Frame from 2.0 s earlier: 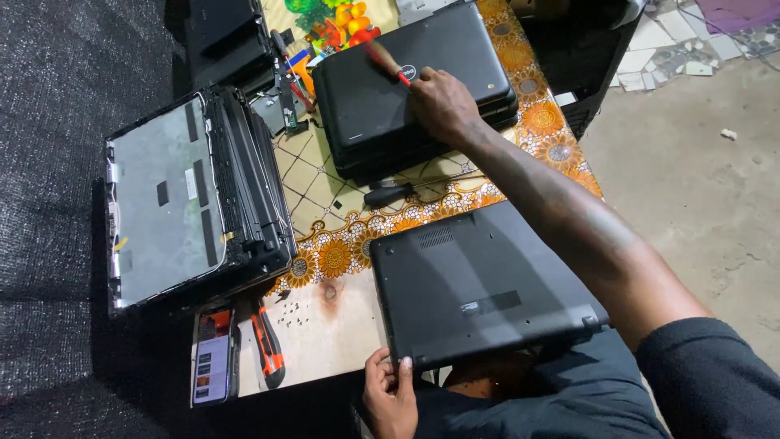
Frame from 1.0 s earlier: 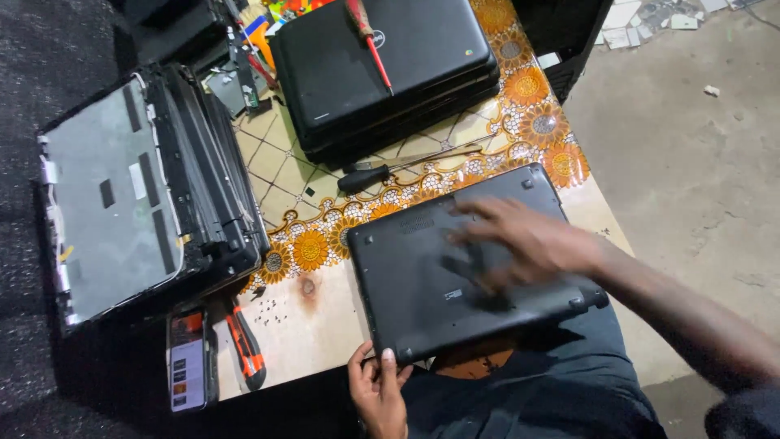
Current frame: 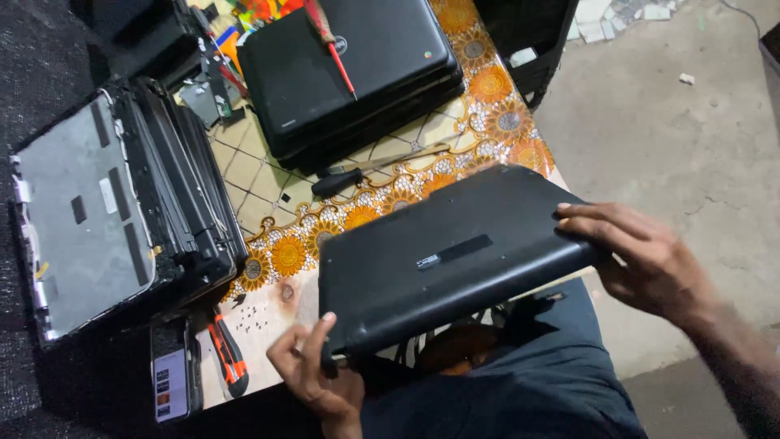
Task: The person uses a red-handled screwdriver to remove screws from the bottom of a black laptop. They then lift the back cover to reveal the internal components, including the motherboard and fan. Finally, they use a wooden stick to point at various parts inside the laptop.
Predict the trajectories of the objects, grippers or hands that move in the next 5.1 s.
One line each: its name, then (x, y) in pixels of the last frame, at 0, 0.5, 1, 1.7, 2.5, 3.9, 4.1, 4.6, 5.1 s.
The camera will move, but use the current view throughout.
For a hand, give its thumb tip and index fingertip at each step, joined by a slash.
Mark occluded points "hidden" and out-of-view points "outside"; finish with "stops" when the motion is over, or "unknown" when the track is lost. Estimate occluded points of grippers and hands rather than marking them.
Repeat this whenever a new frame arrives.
black laptop base with motherboard: (453, 262) (391, 201) (424, 252) (430, 251) (429, 247) (440, 252) (441, 252) stops
black laptop keyboard cover panel: hidden (394, 213) (424, 252) (430, 251) (429, 247) (440, 250) (440, 250) stops
left hand: (331, 332)/(328, 318) (255, 252)/(240, 235) (310, 239)/(298, 240) (333, 244)/(308, 240) (448, 335)/(436, 278) (180, 422)/(151, 402) outside/(144, 415) (159, 421)/(162, 380) (256, 364)/(255, 349)
right hand: (588, 241)/(560, 230) (496, 136)/(483, 105) (461, 163)/(470, 149) (468, 181)/(480, 143) (531, 304)/(533, 243) (550, 306)/(566, 273) (550, 304)/(566, 273) (555, 304)/(571, 274) (559, 304)/(574, 273)

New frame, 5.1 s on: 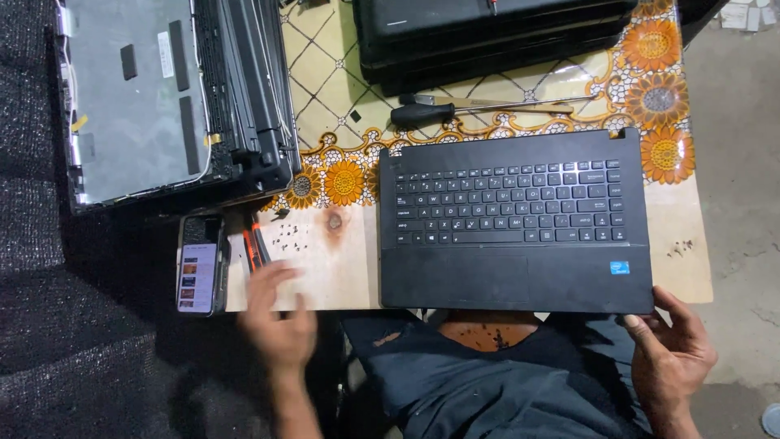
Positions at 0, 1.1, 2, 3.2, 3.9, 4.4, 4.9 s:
left hand: (296, 290)/(297, 274) (670, 302)/(679, 291) (338, 274)/(316, 255) (455, 329)/(397, 262) (421, 309)/(377, 273) (417, 312)/(377, 278) (381, 308)/(370, 275)
right hand: (628, 319)/(660, 292) (653, 324)/(662, 309) (640, 316)/(659, 301) (644, 317)/(662, 298) (621, 301)/(631, 283) (615, 300)/(591, 282) (633, 300)/(602, 280)

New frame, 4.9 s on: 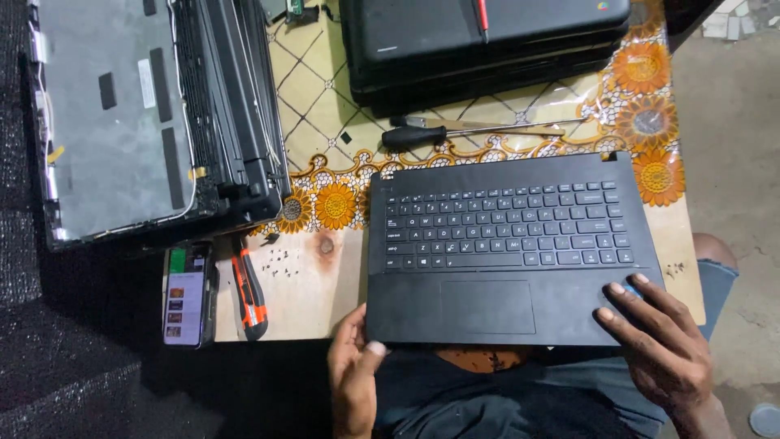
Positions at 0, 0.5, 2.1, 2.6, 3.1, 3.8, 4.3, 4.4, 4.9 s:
black laptop base with motherboard: (509, 254) (517, 256) (499, 291) (575, 241) stops
black laptop keyboard cover panel: (509, 251) (505, 254) hidden (511, 277) (477, 297) (477, 287) stops
left hand: (377, 341)/(365, 304) (367, 281)/(365, 268) (378, 295)/(388, 269) (374, 321)/(388, 286) (378, 348)/(384, 297) (376, 345)/(378, 325) (384, 343)/(382, 321) (382, 342)/(381, 319) (380, 333)/(379, 312)

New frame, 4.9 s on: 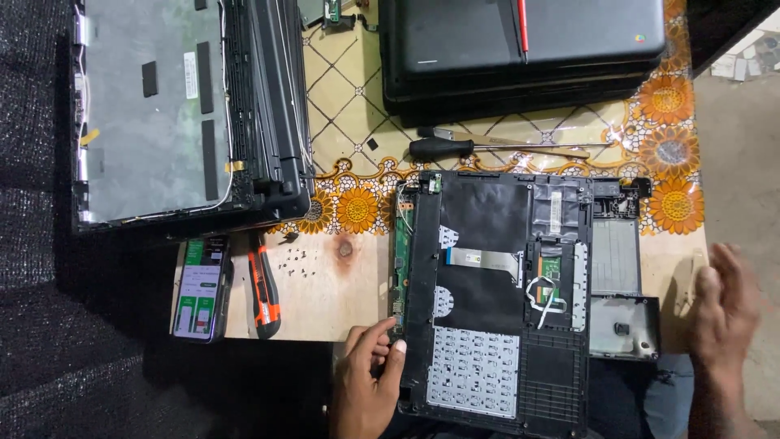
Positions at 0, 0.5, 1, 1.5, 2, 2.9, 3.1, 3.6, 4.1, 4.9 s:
long wooden-handled brush: (505, 143) (505, 143) (505, 143) (505, 143) (505, 143) (505, 143) (505, 143) (505, 143) (502, 139) (523, 136)
left hand: (398, 342)/(397, 320) (399, 328)/(389, 303) (400, 324)/(391, 303) (426, 335)/(413, 310) (435, 329)/(428, 307) (394, 342)/(390, 327) (387, 344)/(380, 325) (371, 333)/(374, 314) (370, 326)/(371, 310) (374, 314)/(368, 304)
right hand: (707, 270)/(718, 247) (679, 268)/(689, 250) (682, 269)/(691, 252) (681, 267)/(690, 249) (680, 268)/(690, 251) (677, 258)/(696, 233) (610, 235)/(615, 215) (521, 142)/(522, 129) (516, 143)/(514, 142) (544, 142)/(536, 135)

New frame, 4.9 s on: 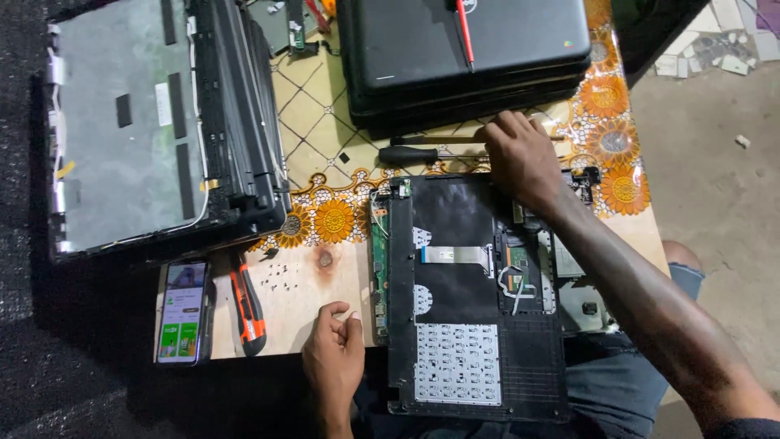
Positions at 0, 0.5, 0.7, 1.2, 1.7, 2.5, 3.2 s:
long wooden-handled brush: (475, 139) (507, 278) (482, 347) (533, 350) (571, 362) (605, 379) (650, 407)
left hand: (354, 319)/(348, 311) (364, 344)/(358, 331) (350, 335)/(347, 324) (326, 319)/(307, 297) (330, 315)/(305, 292) (351, 355)/(351, 357) (394, 382)/(411, 371)
right hand: (494, 142)/(486, 137) (544, 305)/(542, 322) (513, 366)/(498, 370) (538, 382)/(536, 369) (571, 366)/(564, 352) (623, 365)/(624, 373) (672, 396)/(681, 438)

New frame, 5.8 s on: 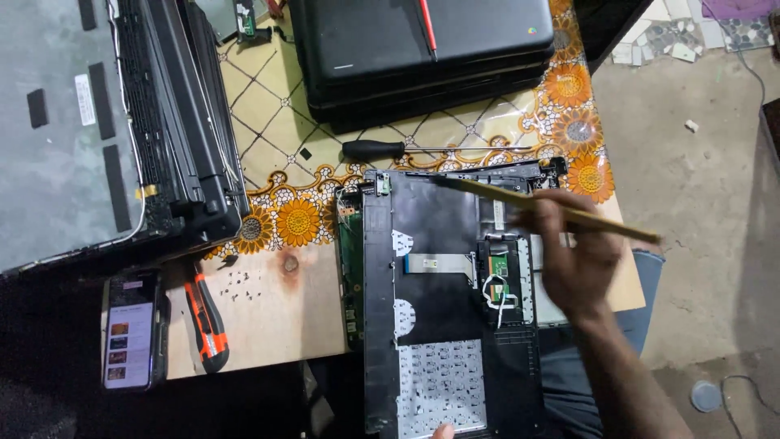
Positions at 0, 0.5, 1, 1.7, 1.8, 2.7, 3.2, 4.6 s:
long wooden-handled brush: (542, 207) (588, 225) (569, 261) (457, 294) (470, 356) (487, 409) (495, 435) (650, 307)
right hand: (538, 204)/(531, 197) (590, 222)/(588, 209) (574, 261)/(569, 247) (445, 302)/(436, 277) (467, 368)/(445, 346) (462, 409)/(455, 384) outside (668, 315)/(666, 300)

